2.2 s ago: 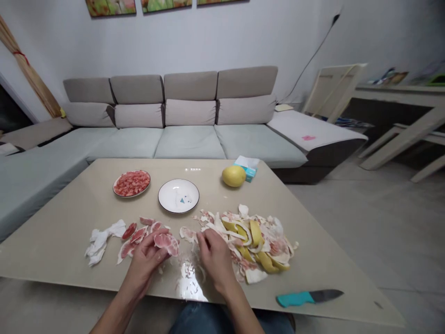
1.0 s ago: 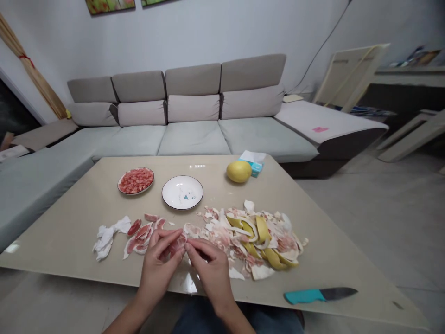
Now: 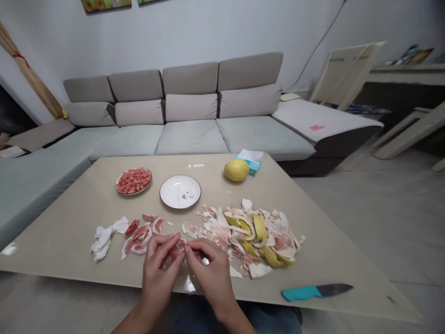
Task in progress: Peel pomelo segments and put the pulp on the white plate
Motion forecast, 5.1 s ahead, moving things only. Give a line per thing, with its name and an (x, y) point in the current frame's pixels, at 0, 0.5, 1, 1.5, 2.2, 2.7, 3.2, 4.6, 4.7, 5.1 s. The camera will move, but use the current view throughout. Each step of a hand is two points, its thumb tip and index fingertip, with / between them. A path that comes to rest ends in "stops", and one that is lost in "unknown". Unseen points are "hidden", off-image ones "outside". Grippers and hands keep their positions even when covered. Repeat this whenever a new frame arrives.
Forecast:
pink pomelo segment: (175, 250) (174, 257) (169, 256) (178, 255) (168, 247) (164, 244) (167, 242) (175, 248) (175, 248) (172, 246)
left hand: (180, 251)/(179, 234) (182, 258)/(184, 239) (175, 257)/(180, 247) (185, 262)/(189, 244) (170, 253)/(172, 235) (172, 242)/(172, 238) (173, 243)/(173, 238) (179, 251)/(180, 233) (179, 252)/(181, 233) (175, 252)/(177, 232)
right hand: (188, 247)/(183, 249) (193, 257)/(192, 261) (211, 237)/(209, 241) (193, 245)/(187, 251) (213, 226)/(213, 238) (214, 232)/(217, 244) (202, 233)/(197, 226) (190, 258)/(187, 260) (190, 258)/(187, 260) (181, 259)/(174, 256)

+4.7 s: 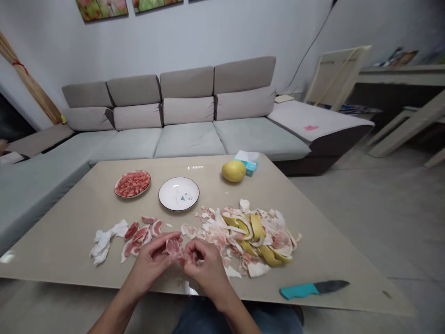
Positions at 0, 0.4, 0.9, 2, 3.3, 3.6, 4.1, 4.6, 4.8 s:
pink pomelo segment: (174, 249) (171, 247) (174, 253) (175, 255) (171, 246) (175, 242) (179, 246) (181, 261) (178, 256)
left hand: (178, 253)/(179, 234) (174, 252)/(176, 233) (176, 256)/(177, 237) (177, 257)/(176, 243) (172, 240)/(171, 232) (178, 243)/(172, 229) (183, 251)/(177, 235) (182, 259)/(186, 244) (178, 258)/(183, 243)
right hand: (189, 258)/(186, 260) (179, 259)/(173, 256) (189, 245)/(189, 251) (190, 242)/(187, 246) (206, 234)/(199, 230) (191, 243)/(183, 241) (190, 249)/(184, 252) (198, 249)/(193, 252) (196, 247)/(193, 251)

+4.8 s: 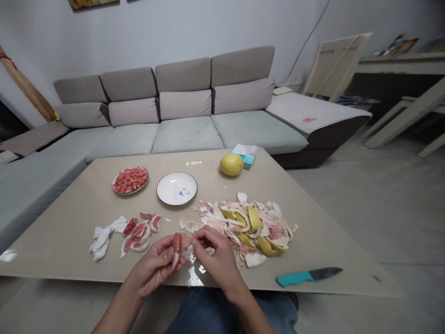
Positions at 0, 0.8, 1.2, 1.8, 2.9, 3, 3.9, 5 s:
pink pomelo segment: (177, 250) (179, 248) (167, 251) (169, 253) (169, 248) (170, 247) (176, 247) (177, 246)
left hand: (177, 251)/(181, 237) (185, 249)/(188, 239) (174, 249)/(178, 238) (174, 258)/(175, 242) (182, 253)/(179, 245) (182, 253)/(179, 246) (180, 256)/(183, 246) (180, 258)/(183, 248)
right hand: (194, 241)/(191, 244) (195, 239)/(187, 242) (219, 223)/(213, 222) (213, 224)/(208, 223) (181, 249)/(179, 247) (182, 249)/(180, 247) (186, 251)/(179, 251) (186, 254)/(181, 256)

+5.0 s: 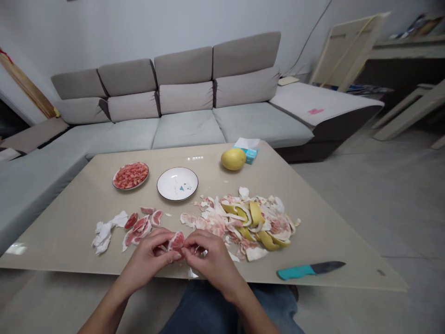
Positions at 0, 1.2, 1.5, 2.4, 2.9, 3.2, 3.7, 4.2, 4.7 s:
pink pomelo segment: (176, 241) (175, 239) (176, 240) (174, 240) (168, 241) (169, 242) (175, 244) (168, 240) (159, 235)
left hand: (180, 252)/(182, 243) (177, 247)/(181, 235) (178, 249)/(183, 237) (176, 243)/(178, 233) (171, 245)/(176, 241) (171, 245)/(177, 240) (176, 250)/(180, 246) (174, 244)/(173, 236) (157, 234)/(161, 228)
right hand: (185, 249)/(181, 251) (185, 249)/(180, 252) (186, 250)/(181, 253) (195, 237)/(188, 237) (202, 229)/(196, 225) (187, 243)/(182, 238) (188, 248)/(179, 249) (202, 233)/(197, 235) (214, 229)/(206, 222)

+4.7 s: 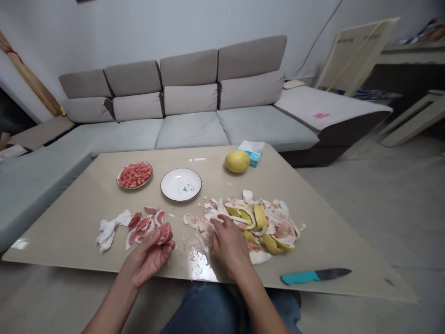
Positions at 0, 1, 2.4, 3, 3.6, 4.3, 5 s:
pink pomelo segment: (164, 235) (161, 243) (174, 254) (168, 246) (166, 243) (172, 249) (172, 250)
left hand: (162, 233)/(166, 228) (171, 244)/(167, 239) (175, 253)/(185, 250) (177, 248)/(174, 240) (166, 239)/(168, 233) (178, 253)/(176, 239) (178, 252)/(172, 250)
right hand: (218, 230)/(210, 224) (208, 230)/(203, 217) (190, 254)/(183, 253) (214, 234)/(213, 240) (210, 237)/(203, 235) (184, 252)/(181, 238) (188, 245)/(185, 245)

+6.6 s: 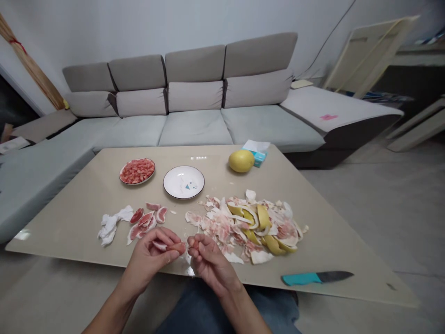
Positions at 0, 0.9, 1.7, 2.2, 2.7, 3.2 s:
pink pomelo segment: (170, 247) (151, 240) (152, 237) (163, 237) (167, 247) (167, 244)
small piece of pink pomelo pulp: (192, 248) (189, 189) (181, 192) stops
left hand: (178, 250)/(170, 247) (156, 239)/(154, 236) (156, 233)/(154, 232) (168, 240)/(163, 229) (177, 253)/(173, 246) (171, 247)/(166, 244)
right hand: (199, 248)/(197, 239) (186, 182)/(187, 181) (187, 183)/(187, 183) (170, 244)/(170, 232) (177, 249)/(175, 249) (178, 246)/(178, 240)

